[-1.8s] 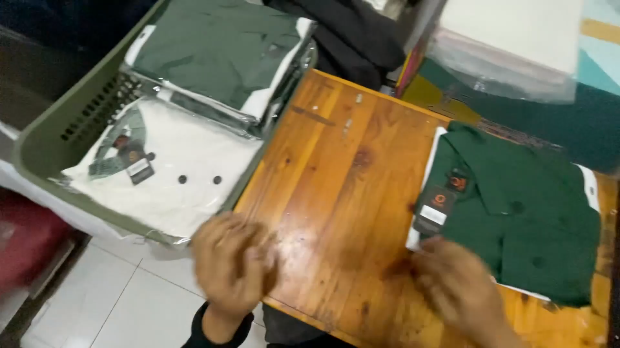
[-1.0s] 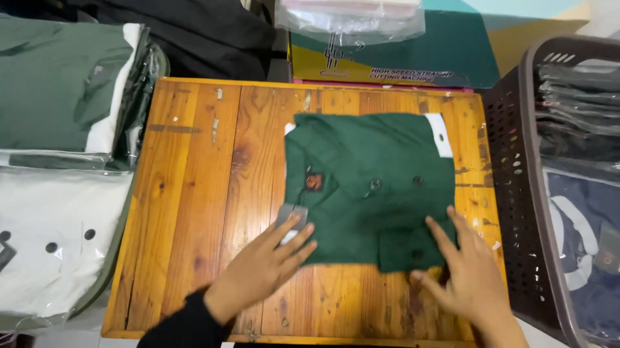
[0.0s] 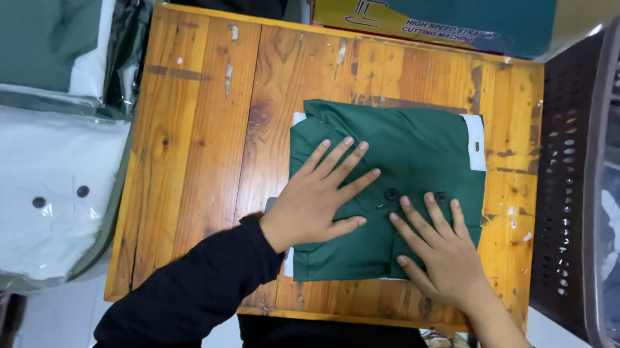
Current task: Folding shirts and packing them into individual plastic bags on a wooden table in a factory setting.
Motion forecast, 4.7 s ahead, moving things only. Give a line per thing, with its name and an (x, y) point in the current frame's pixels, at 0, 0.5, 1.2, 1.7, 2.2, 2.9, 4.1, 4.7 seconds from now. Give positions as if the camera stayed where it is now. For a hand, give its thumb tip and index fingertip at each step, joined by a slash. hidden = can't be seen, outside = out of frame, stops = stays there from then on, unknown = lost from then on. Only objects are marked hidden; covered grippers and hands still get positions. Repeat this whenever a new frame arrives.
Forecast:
folded dark green shirt: (387, 191) (382, 190) (366, 194) (366, 186) (368, 184) stops
left hand: (368, 221)/(380, 170) (366, 223)/(380, 175) (325, 146)/(304, 104) (353, 206)/(370, 177) (354, 205)/(371, 176) (353, 205)/(370, 176) (354, 206)/(370, 176) (355, 213)/(380, 189)
right hand: (399, 257)/(391, 216) (388, 205)/(384, 203) (570, 118)/(543, 105) (370, 209)/(369, 206) (409, 209)/(408, 225) (409, 216)/(395, 220) (417, 207)/(423, 209) (385, 201)/(383, 206)

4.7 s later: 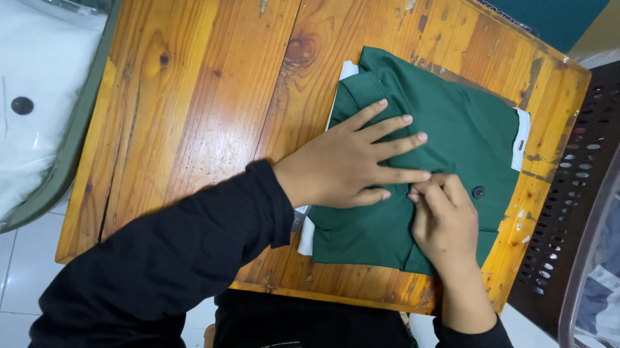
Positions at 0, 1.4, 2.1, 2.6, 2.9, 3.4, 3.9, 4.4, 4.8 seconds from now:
folded dark green shirt: (417, 166) (416, 168) (417, 181) (425, 185) (424, 185) (424, 182) (423, 180) stops
left hand: (389, 198)/(428, 177) (392, 195)/(414, 173) (358, 108)/(352, 48) (368, 99)/(352, 84) (366, 100)/(350, 92) stops
right hand: (420, 189)/(417, 194) (432, 215)/(429, 231) (486, 139)/(502, 102) (441, 130)/(440, 116) (398, 114)/(401, 100) (431, 94)/(423, 103) (405, 105)/(394, 112) (409, 98)/(411, 101) (394, 111)/(398, 110)

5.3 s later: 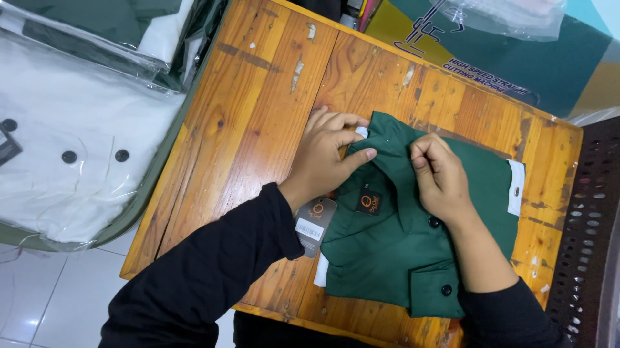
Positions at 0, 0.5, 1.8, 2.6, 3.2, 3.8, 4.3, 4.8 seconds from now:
left hand: (374, 152)/(366, 149) (396, 169)/(394, 158) (393, 164)/(390, 163) (395, 165)/(390, 163) (384, 167)/(402, 132) (373, 151)/(370, 117) (366, 144)/(346, 148) (354, 150)/(340, 154)
right hand: (419, 151)/(416, 165) (414, 154)/(412, 161) (410, 158)/(411, 164) (443, 147)/(437, 154) (463, 161)/(459, 121) (493, 180)/(494, 150) (351, 299)/(356, 273) (360, 305)/(349, 291)

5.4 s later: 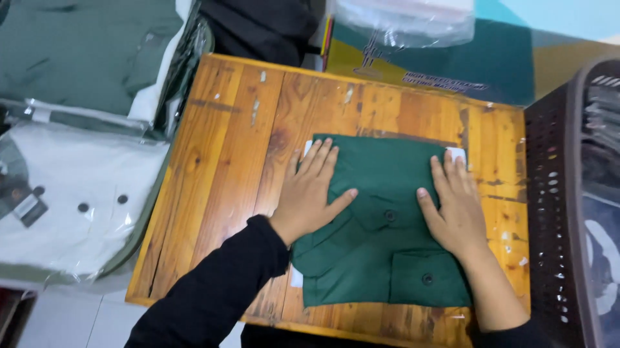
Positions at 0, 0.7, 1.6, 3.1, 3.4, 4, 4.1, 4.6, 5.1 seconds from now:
clear plastic bag: hidden hidden hidden outside outside outside (402, 27) (318, 202) (302, 207)
left hand: (356, 194)/(336, 151) (377, 60)/(367, 64) (365, 59)/(379, 25) (362, 37)/(368, 28) (363, 22)/(369, 17) (362, 47)/(375, 32) (343, 81)/(355, 65) (205, 214)/(241, 196) (302, 249)/(281, 190)
right hand: (420, 193)/(432, 158) (393, 49)/(393, 44) (397, 40)/(400, 19) (414, 33)/(399, 27) (398, 46)/(400, 26) (425, 69)/(418, 50) (423, 112)/(413, 92) (314, 324)/(291, 312) (433, 161)/(433, 136)

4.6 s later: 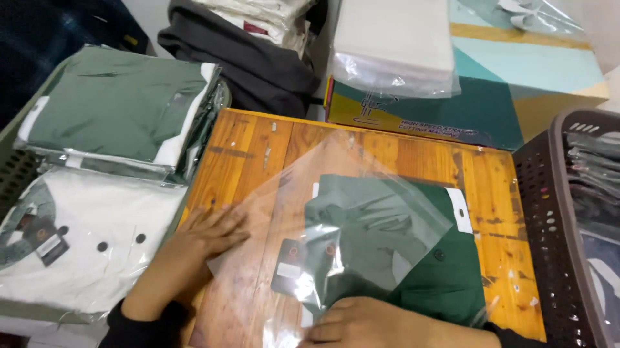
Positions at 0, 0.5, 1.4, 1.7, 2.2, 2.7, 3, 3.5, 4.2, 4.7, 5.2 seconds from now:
folded dark green shirt: (392, 256) (394, 256) (426, 286) (428, 294) (427, 313) (424, 326) (415, 323) (420, 324) (417, 321) (407, 318) (392, 316)
clear plastic bag: (325, 237) (309, 241) (258, 225) (252, 220) (258, 195) (247, 190) (248, 195) (251, 204) (256, 201) (267, 204) (266, 206)
left hand: (216, 251)/(250, 232) (310, 283)/(289, 226) (348, 249)/(328, 206) (328, 236)/(331, 206) (320, 231)/(332, 207) (299, 212)/(311, 191) (300, 214)/(311, 193) (306, 219)/(313, 192) (317, 235)/(327, 210) (325, 240)/(332, 211) (318, 229)/(332, 206)
right hand: outside (431, 196)/(429, 174) (413, 201)/(430, 207) (414, 224)/(430, 224) (422, 246)/(431, 222) (321, 263)/(316, 228) (335, 249)/(338, 228) outside/(471, 334) (427, 254)/(428, 255) (416, 257)/(418, 254) (413, 252)/(415, 260)

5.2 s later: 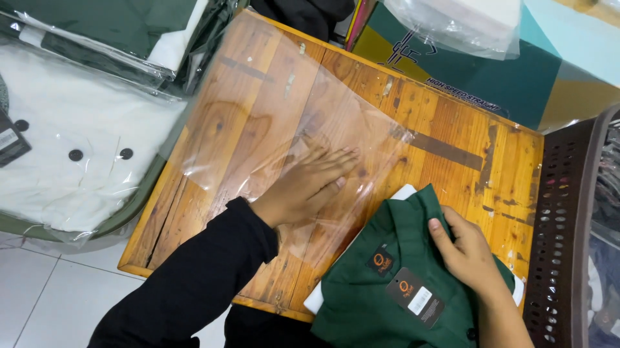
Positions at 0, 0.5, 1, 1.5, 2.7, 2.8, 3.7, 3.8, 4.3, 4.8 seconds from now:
folded dark green shirt: (415, 285) (407, 287) (408, 280) (408, 280) (414, 276) (414, 277) (409, 246) (409, 243) (420, 237) (416, 235)
clear plastic bag: (286, 145) (286, 143) (295, 140) outside (309, 118) (306, 115) (320, 113) (320, 113) (355, 123) (351, 127)
left hand: (343, 181)/(361, 159) (345, 196)/(356, 161) (344, 176)/(364, 151) (286, 137)/(263, 77) (372, 216)/(374, 166) (360, 203)/(368, 169) (356, 205)/(380, 185) (357, 206)/(381, 187) (360, 211)/(380, 168) (264, 120)/(270, 88)
right hand: (432, 221)/(429, 229) (423, 224)/(421, 230) (392, 127)/(407, 114) (391, 45)/(362, 47) (434, 210)/(434, 213) (427, 217)/(430, 222) (425, 170)/(425, 170) (424, 165)/(431, 171) (430, 189)/(445, 184) (353, 250)/(337, 222)

